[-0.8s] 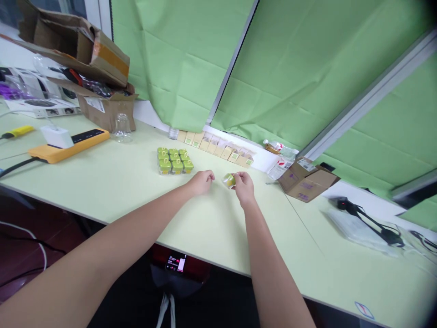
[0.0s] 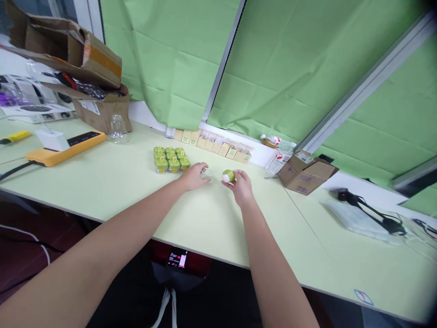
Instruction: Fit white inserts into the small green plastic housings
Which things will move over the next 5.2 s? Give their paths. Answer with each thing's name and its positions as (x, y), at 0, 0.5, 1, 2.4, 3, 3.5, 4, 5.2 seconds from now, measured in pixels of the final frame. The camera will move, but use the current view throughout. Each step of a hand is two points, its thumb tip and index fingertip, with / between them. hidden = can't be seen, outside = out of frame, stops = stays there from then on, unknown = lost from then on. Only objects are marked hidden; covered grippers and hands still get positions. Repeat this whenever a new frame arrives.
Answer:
small green plastic housing: (229, 175) (218, 178) (216, 179) (216, 179) (214, 178) (214, 175) stops
small white insert: (226, 179) (219, 184) (218, 185) (222, 189) (225, 192) (225, 188) (225, 186) hidden
left hand: (210, 180)/(208, 169) (214, 181)/(224, 172) (214, 185)/(225, 178) (215, 186)/(223, 177) (212, 178)/(218, 173) (216, 177)/(219, 172) (220, 174)/(217, 167) (221, 176)/(219, 177)
right hand: (231, 170)/(232, 172) (218, 179)/(219, 176) (215, 182)/(215, 178) (215, 180)/(215, 182) (217, 187)/(215, 177) (219, 181)/(218, 177) (219, 177)/(221, 177) (219, 174)/(220, 175)

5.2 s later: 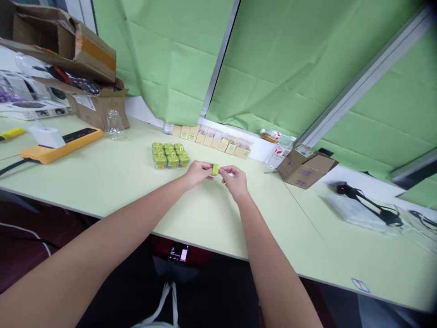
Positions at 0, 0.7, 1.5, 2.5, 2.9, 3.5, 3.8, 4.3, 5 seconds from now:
left hand: (222, 171)/(219, 172) (221, 170)/(217, 171) (212, 170)/(211, 172) (213, 169)/(210, 170) (210, 178)/(209, 175) (207, 182)/(208, 180) (213, 173)/(217, 169) stops

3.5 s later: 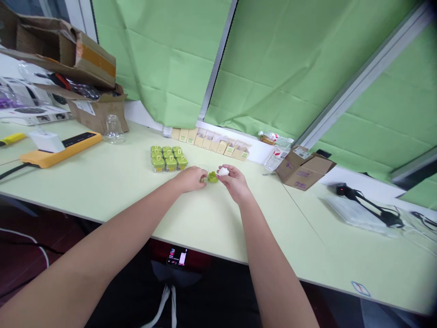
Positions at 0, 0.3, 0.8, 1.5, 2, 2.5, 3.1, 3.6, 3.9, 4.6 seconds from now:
left hand: (205, 184)/(206, 182) (210, 175)/(215, 172) (214, 174)/(217, 172) (213, 175)/(216, 172) (216, 174)/(216, 171) stops
right hand: (220, 177)/(224, 167) (223, 174)/(222, 166) (219, 174)/(218, 167) stops

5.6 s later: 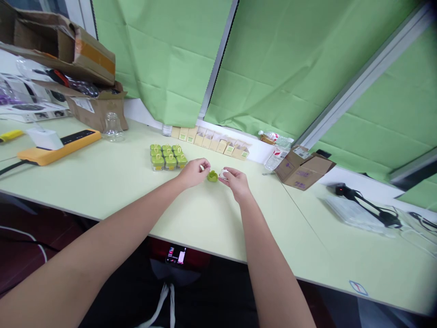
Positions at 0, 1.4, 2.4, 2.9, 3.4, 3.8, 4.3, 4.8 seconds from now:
small white insert: (224, 174) hidden (226, 184) stops
left hand: (209, 170)/(210, 170) (202, 182)/(202, 184) (211, 172)/(212, 173) (213, 174)/(214, 171) (214, 175)/(215, 171) (216, 175)/(219, 170) (213, 185)/(217, 184) (216, 179)/(221, 179)
right hand: (224, 172)/(224, 170) (220, 178)/(226, 179) (238, 172)/(244, 176) (241, 176)/(239, 175) (232, 170)/(243, 177) (218, 169)/(219, 176) (228, 167)/(226, 173) (222, 168)/(221, 173)

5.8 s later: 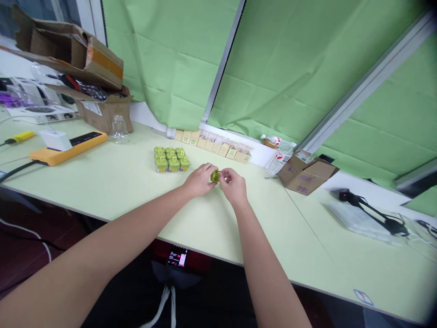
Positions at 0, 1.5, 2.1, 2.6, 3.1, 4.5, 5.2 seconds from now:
left hand: (216, 182)/(219, 173) (213, 180)/(221, 173) (212, 180)/(220, 173) (212, 179)/(220, 172) (212, 180)/(221, 171) (218, 173)/(214, 173) (218, 169)/(217, 168)

